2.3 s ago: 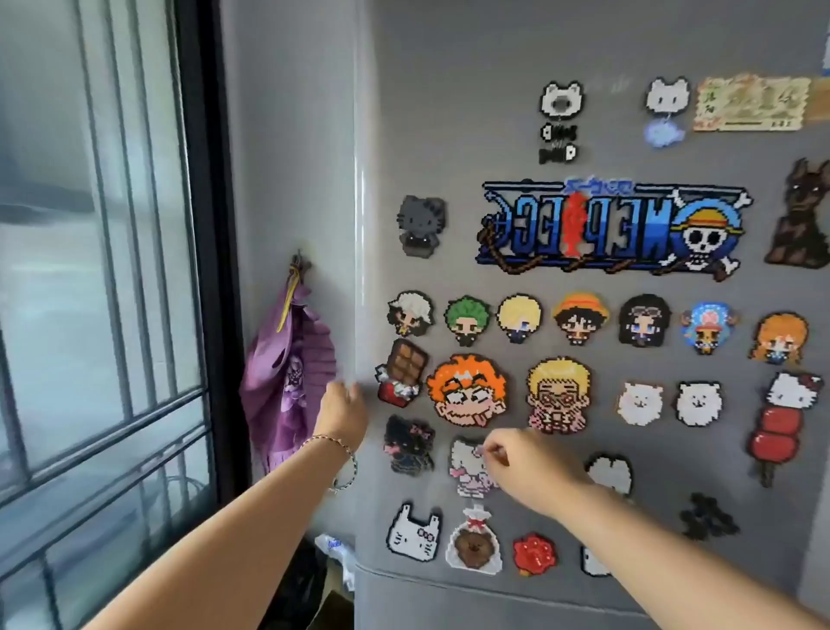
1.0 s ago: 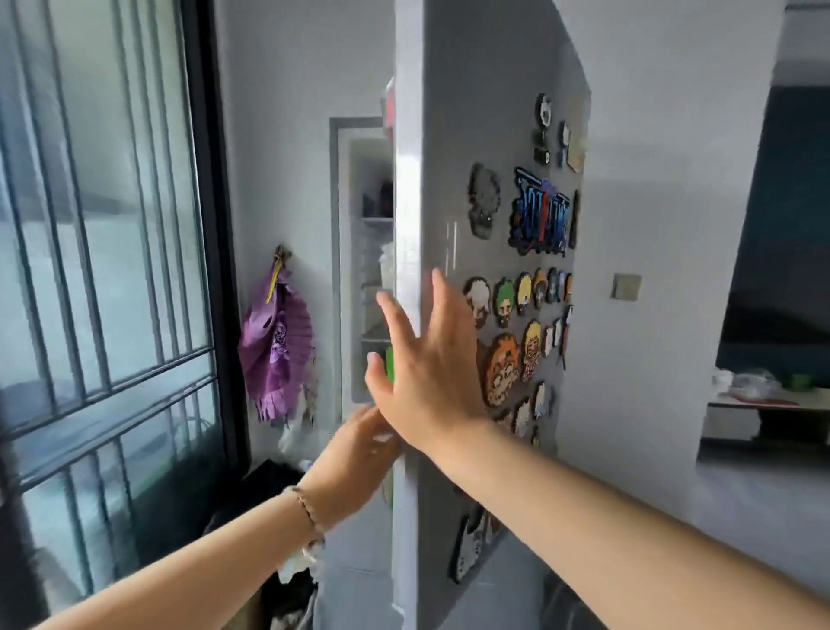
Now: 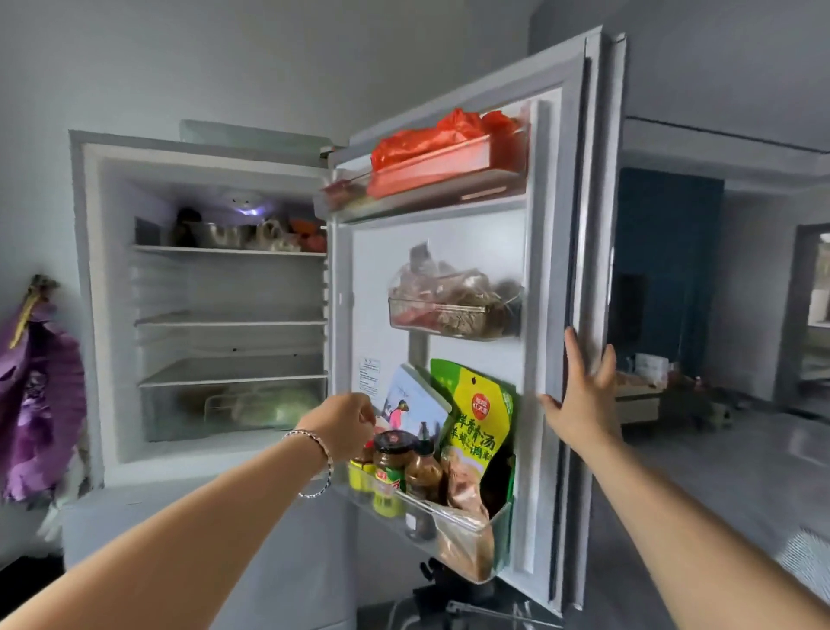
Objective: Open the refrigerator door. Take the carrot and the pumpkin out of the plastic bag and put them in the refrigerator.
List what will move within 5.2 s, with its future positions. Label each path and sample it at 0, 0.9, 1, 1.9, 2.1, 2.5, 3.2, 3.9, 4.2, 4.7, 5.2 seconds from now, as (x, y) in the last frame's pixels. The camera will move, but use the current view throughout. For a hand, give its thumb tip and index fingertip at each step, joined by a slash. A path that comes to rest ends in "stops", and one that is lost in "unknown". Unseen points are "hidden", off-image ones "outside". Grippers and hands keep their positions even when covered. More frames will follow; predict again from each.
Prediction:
left hand: (362, 419)/(373, 425) (66, 599)/(47, 616) outside unknown
right hand: (542, 391)/(570, 326) (229, 543)/(218, 553) outside unknown

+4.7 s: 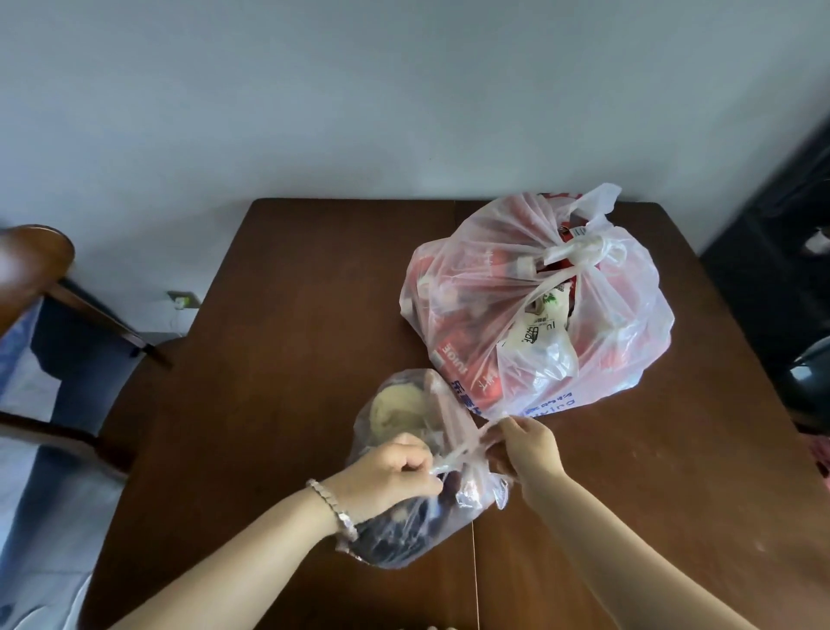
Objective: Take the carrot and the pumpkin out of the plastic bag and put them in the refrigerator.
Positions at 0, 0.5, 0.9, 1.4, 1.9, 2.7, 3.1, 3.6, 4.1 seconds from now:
small clear plastic bag: (418, 474) (410, 482) (444, 474) (438, 495) (425, 518) (429, 531) (422, 474) (401, 482) (401, 470)
plastic-wrapped carrots: (442, 480) (442, 480) (442, 480) (442, 480) (442, 480) (449, 517) (529, 416) (573, 419) (562, 429)
plastic-wrapped dark pumpkin half: (399, 413) (399, 413) (399, 413) (399, 413) (399, 413) (399, 413) (399, 413) (454, 451) (451, 446)
left hand: (451, 493)/(424, 499) (424, 471)/(440, 436) (447, 480)/(436, 494) (384, 455)/(393, 441) (379, 486)/(347, 498) (358, 449)/(303, 459) (358, 452)/(365, 443) (456, 473)/(434, 415) (486, 461)/(436, 436)
right hand: (503, 431)/(486, 437) (456, 462)/(458, 453) (567, 419)/(552, 419) (571, 444)/(575, 458) (484, 560)/(453, 542) (447, 512)/(431, 479) (510, 423)/(521, 403) (581, 393)/(560, 385) (566, 404)/(548, 395)

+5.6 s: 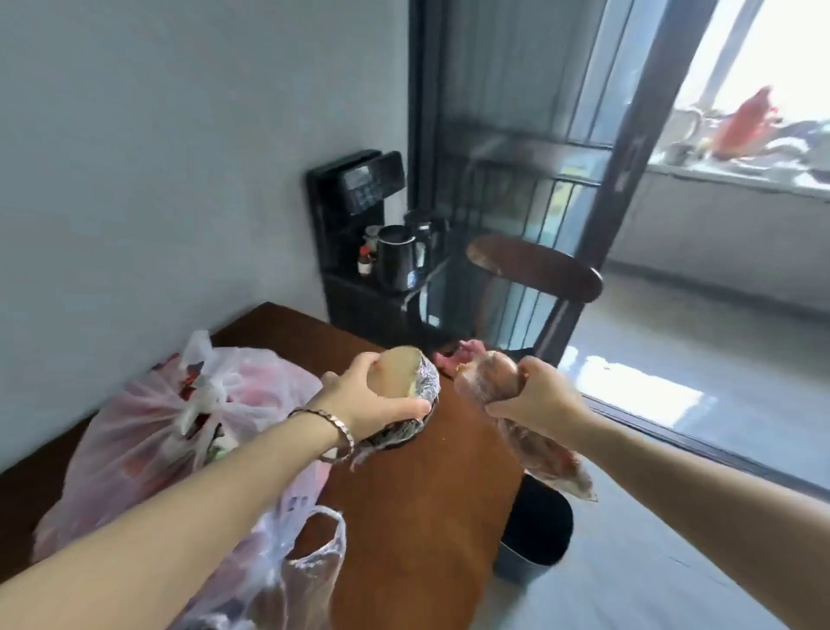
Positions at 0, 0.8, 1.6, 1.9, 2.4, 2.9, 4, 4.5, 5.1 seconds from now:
plastic-wrapped dark pumpkin half: (396, 394) outside hidden hidden hidden hidden hidden hidden hidden

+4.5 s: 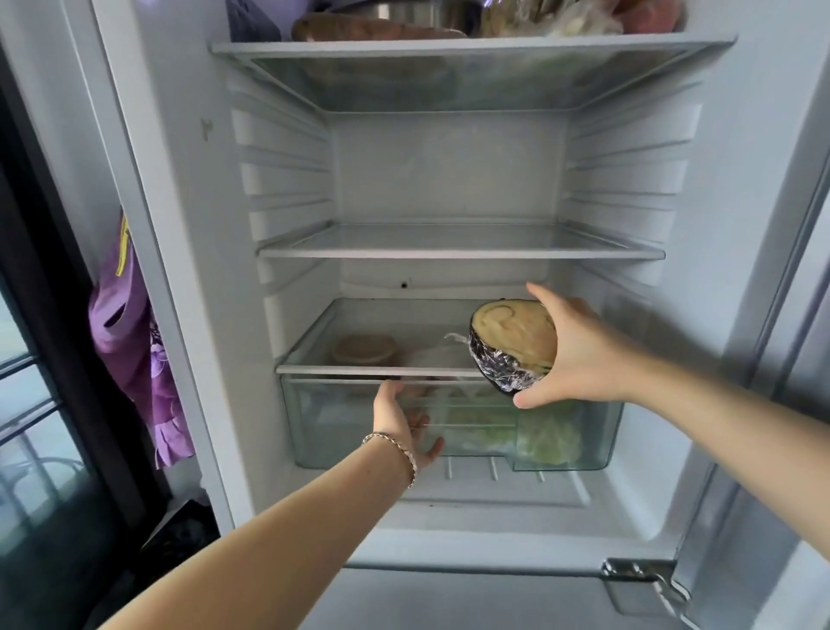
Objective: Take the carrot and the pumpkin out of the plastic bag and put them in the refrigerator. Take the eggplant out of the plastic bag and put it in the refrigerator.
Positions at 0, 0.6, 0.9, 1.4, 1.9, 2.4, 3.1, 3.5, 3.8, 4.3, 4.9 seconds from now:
plastic-wrapped dark pumpkin half: (515, 344) (447, 368) (389, 418) (320, 481) (323, 467) (321, 469) hidden hidden hidden hidden hidden
clear crisper drawer: (447, 423) (477, 542) (464, 547) (464, 547) (464, 547) (464, 547) hidden hidden hidden hidden hidden
left hand: (413, 377)/(432, 389) (397, 473)/(415, 536) (291, 424)/(290, 455) (275, 456)/(246, 505) (276, 455)/(246, 503) (274, 445)/(289, 449) unknown
right hand: (510, 407)/(520, 278) (445, 424)/(444, 303) (374, 454)/(371, 392) (334, 536)/(305, 430) (309, 523)/(344, 439) (300, 429)/(310, 426) unknown

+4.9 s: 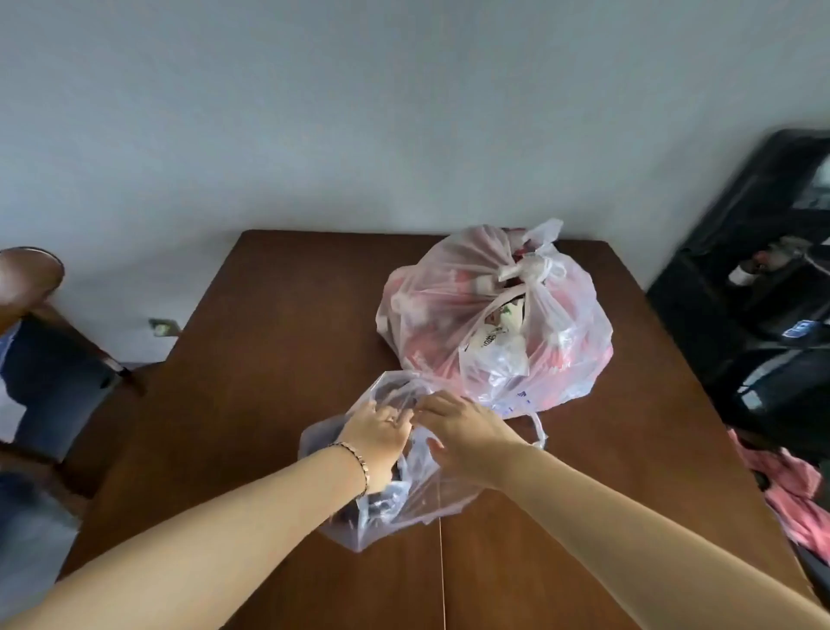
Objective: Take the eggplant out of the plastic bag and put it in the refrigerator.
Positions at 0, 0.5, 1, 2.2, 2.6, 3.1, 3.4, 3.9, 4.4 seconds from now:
small clear plastic bag: (396, 468) (390, 446) (365, 443) (304, 354) (304, 354) (304, 354) (304, 354) hidden hidden
round dark purple eggplant: (357, 494) (357, 494) (339, 469) (440, 366) (427, 358) (390, 339) (407, 332) outside hidden
white printed food pouch: (495, 344) (495, 344) (495, 344) (495, 344) (495, 344) (492, 341) (547, 324) outside hidden
left hand: (393, 446)/(411, 398) (346, 408)/(308, 438) (315, 457)/(317, 371) (456, 314)/(433, 307) (436, 316)/(415, 315) (402, 305)/(376, 289) (425, 303)/(409, 278) outside unknown
right hand: (429, 428)/(401, 408) (455, 437)/(446, 434) (324, 517)/(341, 420) (435, 377)/(459, 321) (479, 290)/(483, 296) (491, 305)/(493, 309) (534, 266)/(547, 264) outside unknown

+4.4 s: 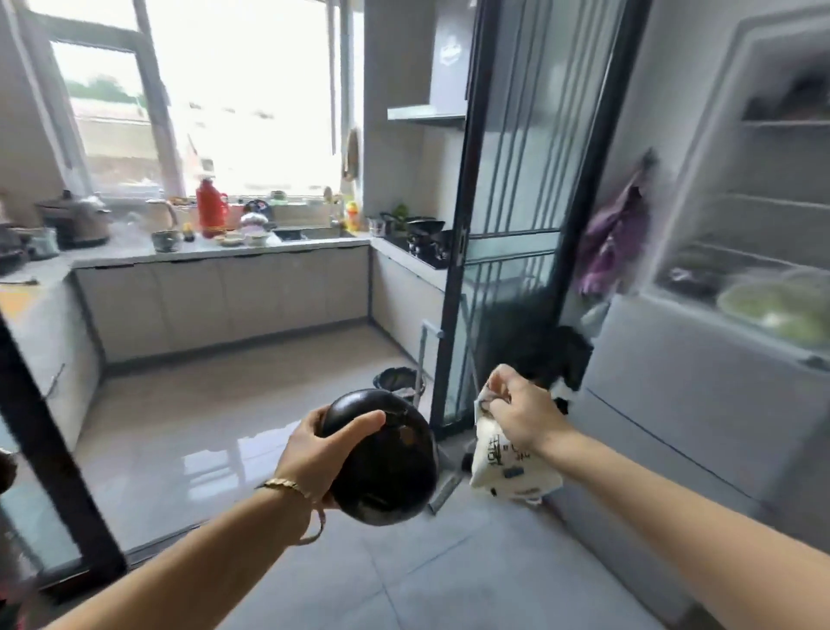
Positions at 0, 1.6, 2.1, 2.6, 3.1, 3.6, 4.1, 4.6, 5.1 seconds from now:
plastic-wrapped dark pumpkin half: hidden (748, 249) (738, 272) (730, 291) (720, 282) (721, 273) (726, 269) (730, 265) (725, 256)
round dark purple eggplant: (379, 456) (782, 216) (779, 230) (768, 238) (761, 250) stops
white printed food pouch: (510, 457) (825, 258) (820, 269) (814, 273) (814, 285) (812, 290) (797, 283) (799, 289) (814, 269)
left hand: (376, 409)/(352, 402) (796, 207)/(784, 212) unknown
right hand: (488, 398)/(489, 399) (768, 238)/(793, 205) (788, 242)/(798, 238) (778, 256)/(779, 248) (761, 274)/(763, 253) (766, 280)/(763, 256) (744, 262)/(757, 251) (740, 267)/(765, 267) (825, 211)/(808, 236)

